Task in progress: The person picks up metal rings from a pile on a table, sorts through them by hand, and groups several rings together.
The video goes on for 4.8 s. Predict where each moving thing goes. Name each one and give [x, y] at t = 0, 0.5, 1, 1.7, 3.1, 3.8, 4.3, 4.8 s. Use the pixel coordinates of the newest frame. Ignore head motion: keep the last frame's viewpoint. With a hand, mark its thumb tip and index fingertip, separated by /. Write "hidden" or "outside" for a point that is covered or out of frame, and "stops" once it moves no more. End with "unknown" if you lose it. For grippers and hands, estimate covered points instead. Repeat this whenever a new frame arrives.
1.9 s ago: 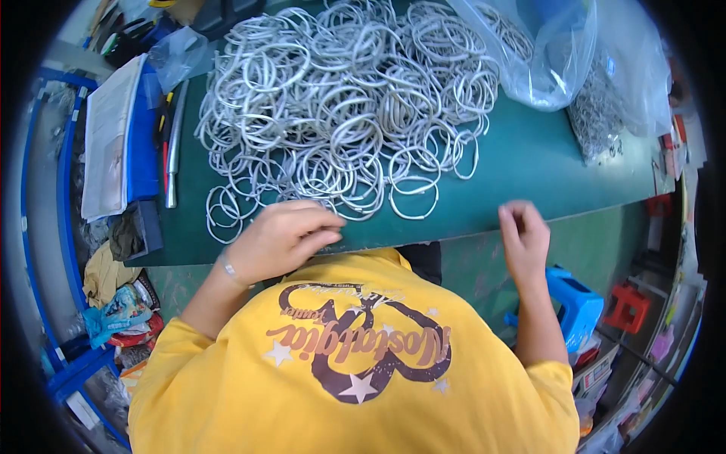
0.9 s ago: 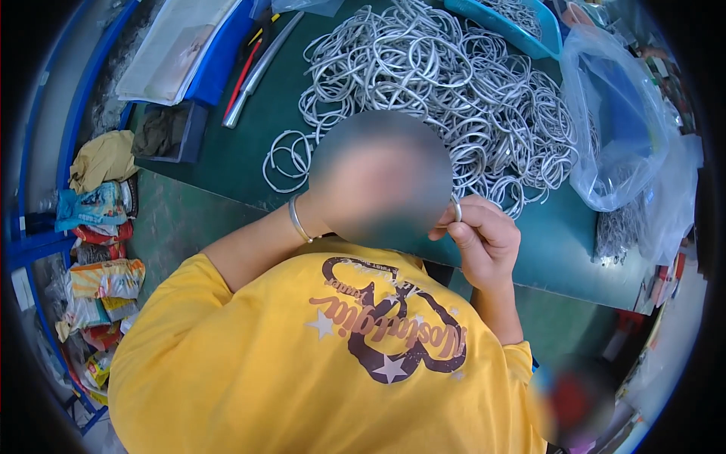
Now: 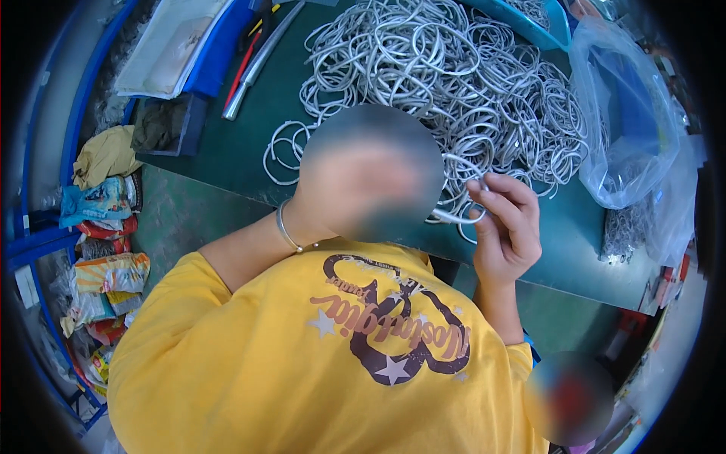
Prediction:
silver metal ring: hidden hidden hidden [472, 158] [436, 186] [442, 175] [619, 120] hidden
left hand: [400, 183]/[407, 173] [407, 186]/[419, 157] [400, 179]/[404, 184] [407, 187]/[417, 184] [402, 172]/[413, 161] [406, 169]/[417, 138] [377, 150]/[383, 144] [394, 178]/[403, 171]
right hand: [472, 204]/[478, 191] [511, 193]/[485, 179] [530, 190]/[540, 189] [488, 148]/[493, 137] [462, 204]/[480, 201] [498, 174]/[464, 178] [625, 151]/[627, 145] [513, 150]/[521, 139]

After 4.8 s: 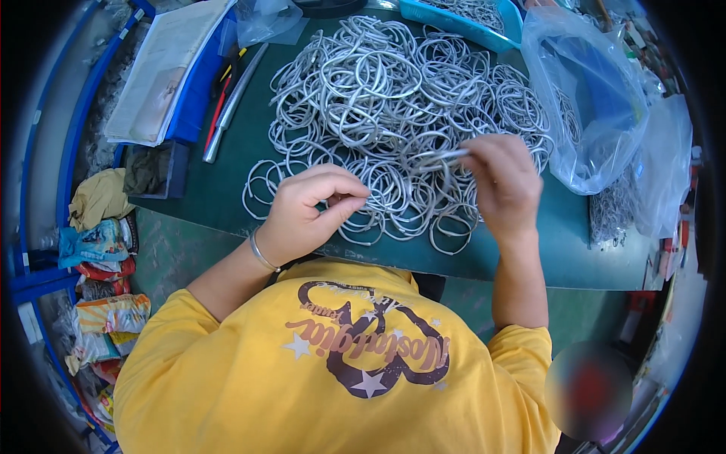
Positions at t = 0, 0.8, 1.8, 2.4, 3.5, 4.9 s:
thick silver metal ring: [440, 159] [426, 156] [383, 165] [388, 175] [386, 242] [395, 250]
left hand: [357, 203]/[364, 195] [378, 195]/[387, 185] [346, 167]/[347, 160] [372, 203]/[376, 195] [357, 229]/[361, 197] [364, 253]/[366, 235]
right hand: [468, 157]/[472, 145] [451, 164]/[450, 153] [422, 180]/[416, 165] [395, 202]/[395, 178] [411, 239]/[395, 231] [413, 254]/[410, 244]

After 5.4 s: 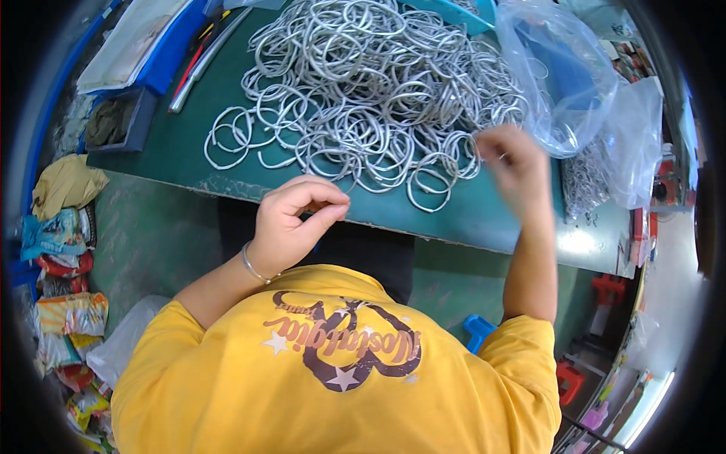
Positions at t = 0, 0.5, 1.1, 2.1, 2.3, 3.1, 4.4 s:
silver metal ring: hidden [405, 208] [383, 216] [384, 195] [388, 190] hidden hidden
silver metal ring: [430, 190] [430, 190] [430, 190] [430, 190] [430, 190] [430, 190] [381, 220]
left hand: [335, 208]/[340, 201] [376, 232]/[388, 197] [360, 215]/[365, 203] [352, 209]/[350, 195] [346, 203]/[338, 156] [345, 215]/[352, 215] [367, 242]/[368, 207]
right hand: [484, 146]/[486, 134] [423, 204]/[429, 198] [385, 225]/[401, 195] [412, 212]/[413, 177] [411, 213]/[423, 171] [572, 135]/[572, 126] [400, 215]/[400, 203]

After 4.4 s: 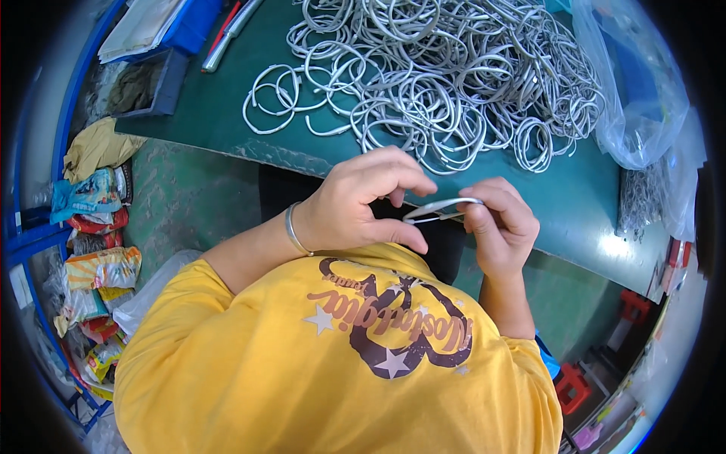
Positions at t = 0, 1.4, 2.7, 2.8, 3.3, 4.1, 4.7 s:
silver metal ring: [442, 210] [510, 175] hidden hidden hidden hidden hidden
silver metal ring: hidden hidden hidden [482, 162] [448, 187] [441, 183] [652, 119]
left hand: [421, 231]/[429, 192] [404, 191]/[417, 163] [404, 179]/[415, 174] [405, 177]/[416, 170] [418, 195]/[427, 179] [416, 186]/[423, 166] [401, 182]/[407, 180]
right hand: [461, 204]/[463, 191] [529, 188]/[539, 172] [500, 167]/[484, 152] [502, 177]/[497, 167] [473, 191]/[481, 182] [470, 183]/[466, 158] [664, 137]/[671, 135]

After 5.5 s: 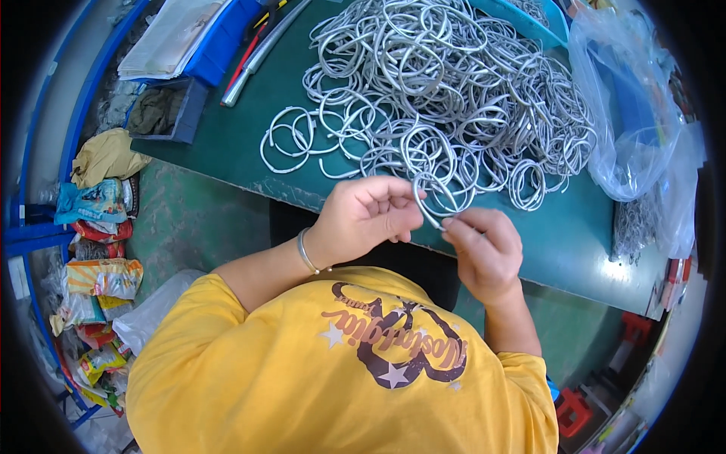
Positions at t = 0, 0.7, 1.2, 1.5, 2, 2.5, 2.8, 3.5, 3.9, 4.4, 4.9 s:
silver metal ring: [436, 202] [439, 222] [437, 225] [444, 210] [442, 244] hidden hidden hidden hidden hidden hidden
left hand: [412, 215]/[421, 202] [402, 212]/[415, 206] [401, 207]/[416, 206] [405, 216]/[414, 187] [409, 228]/[422, 231] [388, 206]/[396, 201] [392, 207]/[396, 201] [415, 214]/[425, 200] [401, 190]/[409, 195] [414, 214]/[416, 187] [406, 222]/[420, 223]
right hand: [453, 233]/[449, 225] [460, 230]/[467, 221] [457, 232]/[466, 222] [465, 229]/[471, 222] [463, 227]/[462, 216] [521, 144]/[521, 136] [442, 168]/[449, 166] [466, 217]/[477, 197] [477, 220]/[484, 211] [486, 213]/[486, 193] [555, 197]/[572, 174]

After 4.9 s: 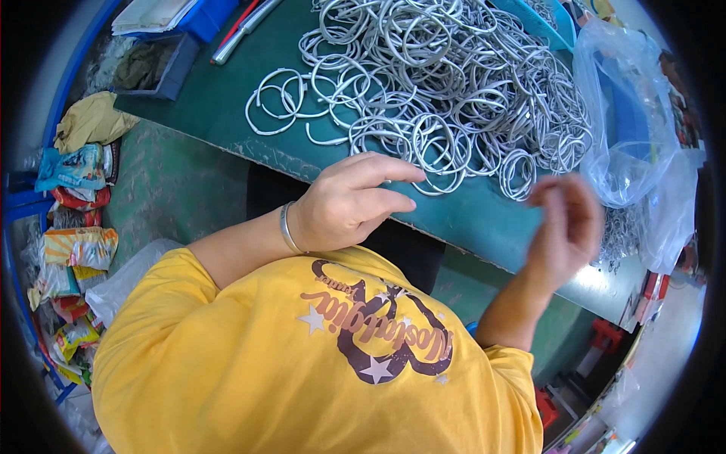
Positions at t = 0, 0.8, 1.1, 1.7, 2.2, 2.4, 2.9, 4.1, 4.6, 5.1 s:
silver metal ring: hidden [439, 156] [429, 190] [429, 199] [421, 219] [424, 211] [441, 183] hidden hidden hidden
left hand: [394, 198]/[410, 200] [389, 189]/[393, 138] [405, 191]/[410, 175] [408, 211]/[420, 191] [403, 176]/[422, 195] [405, 188]/[417, 186] [394, 193]/[397, 185] [318, 138]/[325, 112] [311, 122]/[311, 96] [319, 134]/[321, 113]
right hand: [550, 192]/[571, 171] [447, 184]/[452, 183] [448, 208]/[457, 196] [443, 199]/[451, 185] [452, 203]/[449, 192] [457, 198]/[457, 186] [467, 205]/[477, 188] [352, 357]/[336, 349] [363, 355]/[343, 346] [364, 345]/[352, 339]

